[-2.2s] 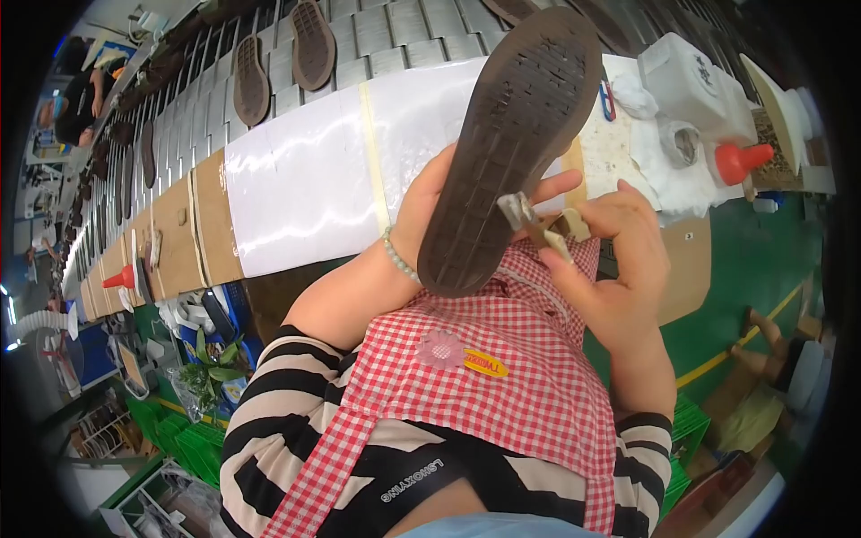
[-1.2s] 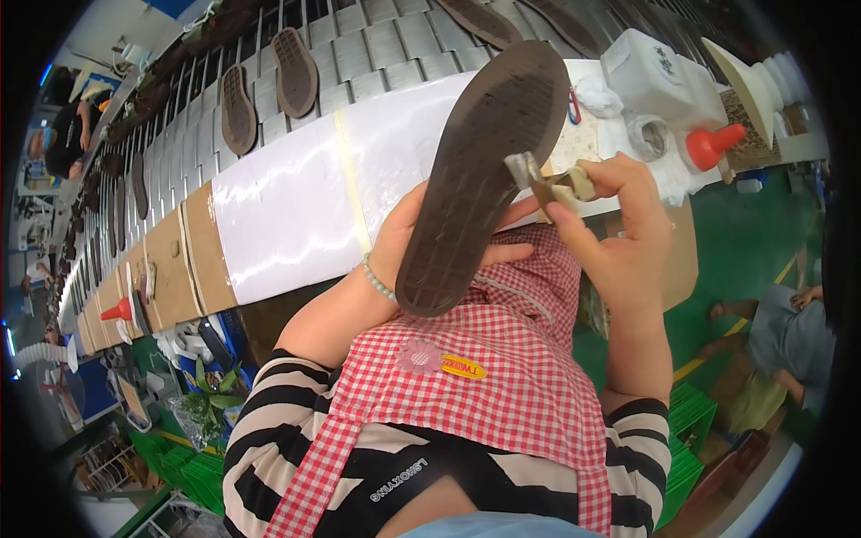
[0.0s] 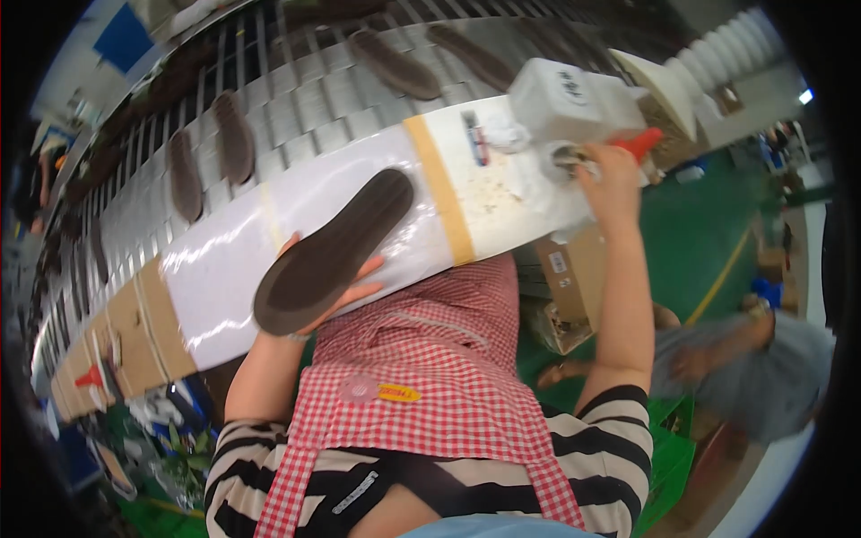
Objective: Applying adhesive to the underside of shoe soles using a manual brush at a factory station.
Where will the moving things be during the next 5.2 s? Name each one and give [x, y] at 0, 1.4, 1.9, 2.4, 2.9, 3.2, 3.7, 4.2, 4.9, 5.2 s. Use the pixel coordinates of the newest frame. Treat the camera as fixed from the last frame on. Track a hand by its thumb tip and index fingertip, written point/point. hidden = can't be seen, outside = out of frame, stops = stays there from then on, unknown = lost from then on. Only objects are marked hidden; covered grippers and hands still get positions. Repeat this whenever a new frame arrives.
small adhesive brush: [576, 157] [371, 333] [372, 317] [374, 328] [386, 331] [417, 310] [415, 303] [452, 246] [426, 249] [417, 246]
brown shoe sole: [336, 253] [391, 227] [393, 239] [398, 245] [406, 257] [383, 241] [373, 219] [386, 223] [397, 236] [407, 244]
left hand: [291, 234]/[352, 228] [370, 212]/[420, 204] [372, 215]/[416, 210] [377, 222]/[420, 222] [385, 225]/[430, 228] [364, 210]/[423, 201] [361, 213]/[397, 185] [432, 262]/[425, 211] [426, 266]/[434, 222] [426, 273]/[439, 240]
right hand: [582, 167]/[588, 144] [411, 336]/[378, 322] [413, 321]/[385, 301] [411, 334]/[381, 321] [425, 337]/[399, 326] [441, 331]/[430, 290] [432, 321]/[438, 282] [466, 264]/[481, 230] [458, 256]/[470, 215] [435, 269]/[428, 227]

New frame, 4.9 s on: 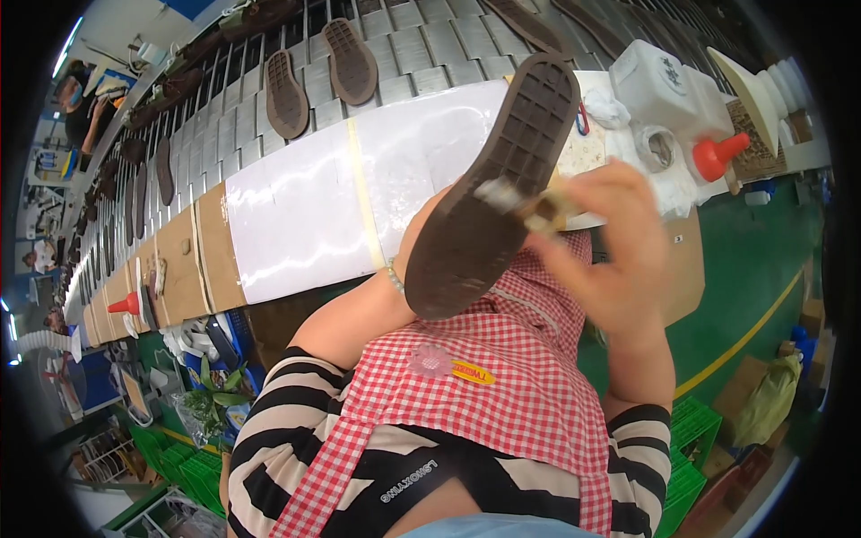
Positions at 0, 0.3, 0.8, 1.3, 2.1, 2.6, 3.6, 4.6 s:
small adhesive brush: [527, 206] [517, 202] [544, 193] [518, 163] [493, 184] [454, 193] [733, 175] [729, 194]
brown shoe sole: [492, 188] [498, 201] [509, 219] [361, 142] [241, 127] stops
brown shoe sole: [164, 171] [164, 171] [164, 171] [164, 171] [197, 150] [189, 131] [469, 157] [516, 217]
left hand: [520, 226]/[533, 181] [514, 235]/[530, 203] [527, 228]/[540, 205] [322, 139]/[371, 110] [221, 142]/[210, 142] [185, 161]/[196, 149] [406, 137]/[478, 118] [475, 187]/[527, 187]
right hand: [558, 221]/[582, 177] [529, 231]/[535, 182] [565, 217]/[563, 170] [534, 184]/[537, 138] [499, 184]/[497, 159] [467, 196]/[459, 171] [738, 182]/[752, 165] [736, 204]/[745, 187]

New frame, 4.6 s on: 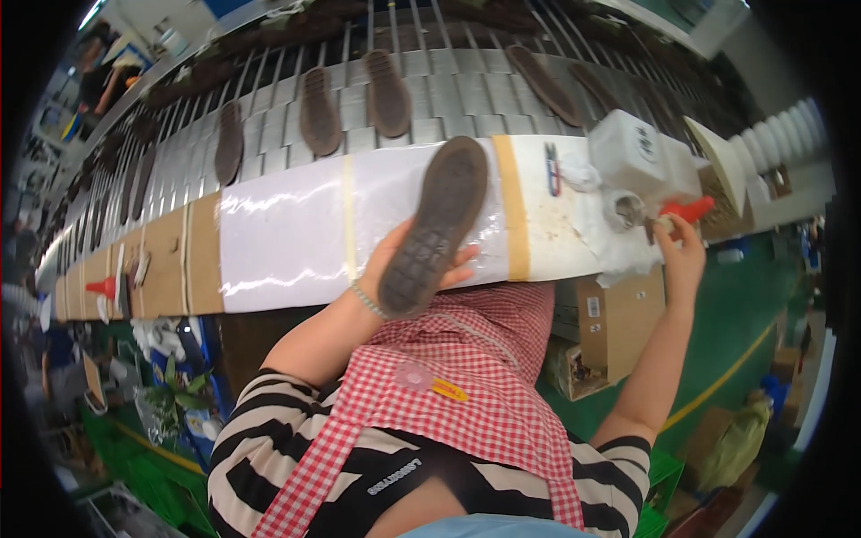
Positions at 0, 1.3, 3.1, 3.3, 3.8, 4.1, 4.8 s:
small adhesive brush: [650, 223] [444, 290] [499, 268] [514, 253] [545, 236] [576, 207] [624, 211]
brown shoe sole: [435, 226] [451, 225] [458, 223] [474, 223] [483, 232] [488, 237] [385, 236]
left hand: [415, 212]/[456, 215] [445, 225]/[481, 227] [440, 219]/[490, 216] [443, 223]/[492, 223] [437, 237]/[488, 247] [441, 236]/[490, 248] [323, 195]/[382, 187]
right hand: [657, 231]/[667, 216] [476, 304]/[459, 274] [502, 297]/[522, 267] [516, 277]/[540, 247] [554, 258]/[573, 226] [584, 226]/[601, 193] [626, 220]/[635, 199]

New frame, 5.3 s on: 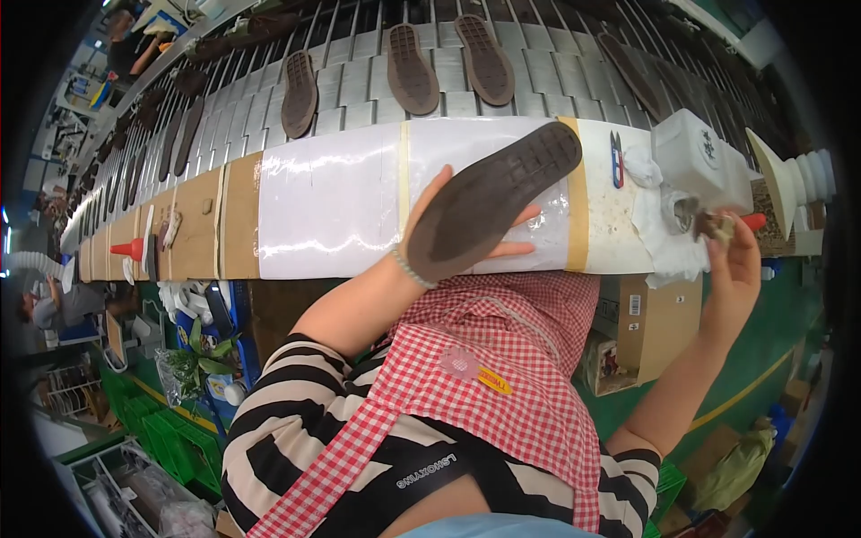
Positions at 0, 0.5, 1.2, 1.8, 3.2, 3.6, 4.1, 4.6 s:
small adhesive brush: [709, 225] [508, 249] [494, 278] [503, 300] [557, 257] [565, 248] [595, 228] [639, 233]
brown shoe sole: [490, 202] [530, 201] [528, 214] [531, 232] [525, 185] [534, 193] [531, 202] [483, 183]
left hand: [450, 164]/[513, 168] [501, 171]/[552, 172] [508, 180]/[552, 185] [529, 220]/[557, 202] [523, 186]/[555, 164] [551, 209]/[564, 173] [558, 244]/[561, 202] [442, 154]/[508, 157]
right hand: [710, 243]/[727, 214] [535, 273]/[531, 240] [527, 291]/[515, 269] [538, 314]/[521, 298] [567, 278]/[595, 250] [578, 267]/[608, 240] [595, 252]/[629, 225] [636, 253]/[673, 228]

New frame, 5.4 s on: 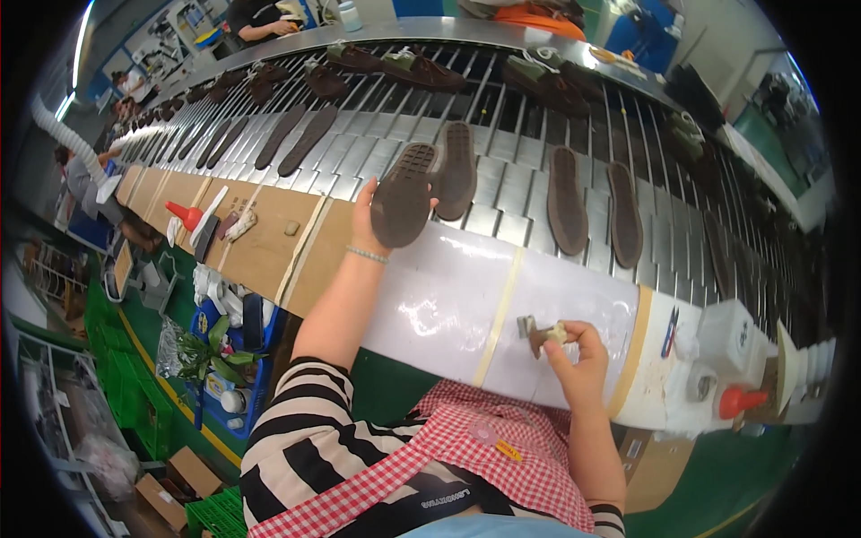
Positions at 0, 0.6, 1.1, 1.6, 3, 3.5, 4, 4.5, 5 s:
small adhesive brush: [541, 335] [559, 313] [558, 310] [580, 321] [688, 363] [693, 370] [642, 373] [585, 379] [536, 411]
brown shoe sole: [404, 195] [407, 163] stops
brown shoe sole: [308, 140] [318, 140] [317, 142] [412, 158] [542, 309] [545, 323] [587, 370] [581, 375] [582, 364]
left hand: [372, 176]/[415, 167] [341, 143]/[335, 139] [332, 143]/[324, 145] [397, 166]/[452, 151] [512, 298]/[547, 294] [517, 316]/[545, 308] [556, 352]/[588, 364] [553, 360]/[584, 376] [558, 346]/[583, 355]
right hand: [546, 345]/[561, 327] [561, 316]/[566, 307] [564, 311]/[566, 304] [587, 328]/[593, 309] [689, 372]/[700, 364] [695, 380]/[708, 375] [647, 398]/[670, 370] [600, 400]/[609, 374] [552, 429]/[556, 406]

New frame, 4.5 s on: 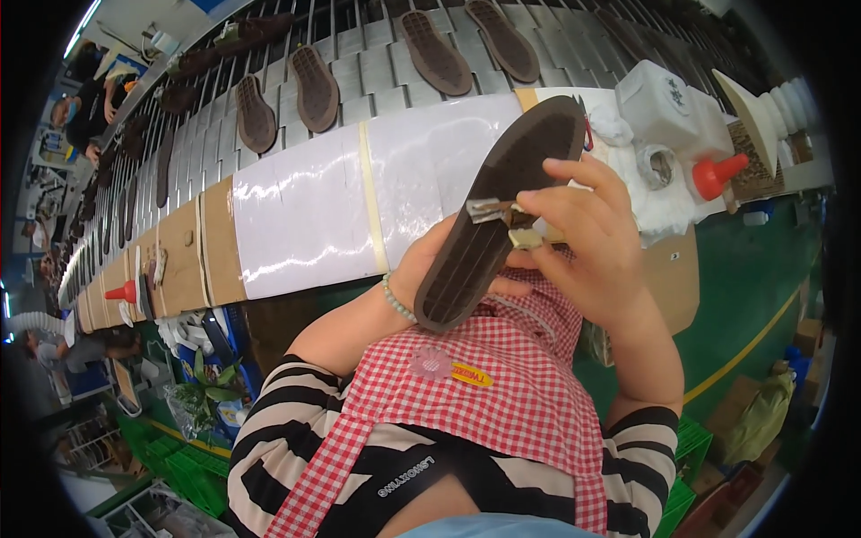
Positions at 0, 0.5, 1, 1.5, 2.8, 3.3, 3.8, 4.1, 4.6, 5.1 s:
small adhesive brush: [506, 218] [466, 283] [463, 301] [516, 274] [553, 226] [613, 178] [673, 167] [660, 167] [670, 185] [468, 250]
brown shoe sole: [495, 215] [492, 200] [494, 213] [483, 199] [494, 209] [495, 208] [395, 170] [401, 210] [464, 179] [495, 182]
left hand: [467, 214]/[517, 215] [466, 195]/[503, 192] [473, 196]/[516, 200] [460, 175]/[513, 167] [462, 196]/[519, 191] [458, 194]/[517, 192] [345, 145]/[381, 121] [342, 186]/[407, 180] [418, 158]/[487, 156] [460, 170]/[513, 160]
right hand: [546, 235]/[529, 198] [504, 296]/[483, 267] [498, 317]/[475, 306] [533, 301]/[536, 254] [562, 248]/[588, 213] [621, 199]/[645, 169] [680, 175]/[691, 155] [663, 175]/[671, 155] [669, 206]/[686, 171] [508, 271]/[493, 237]

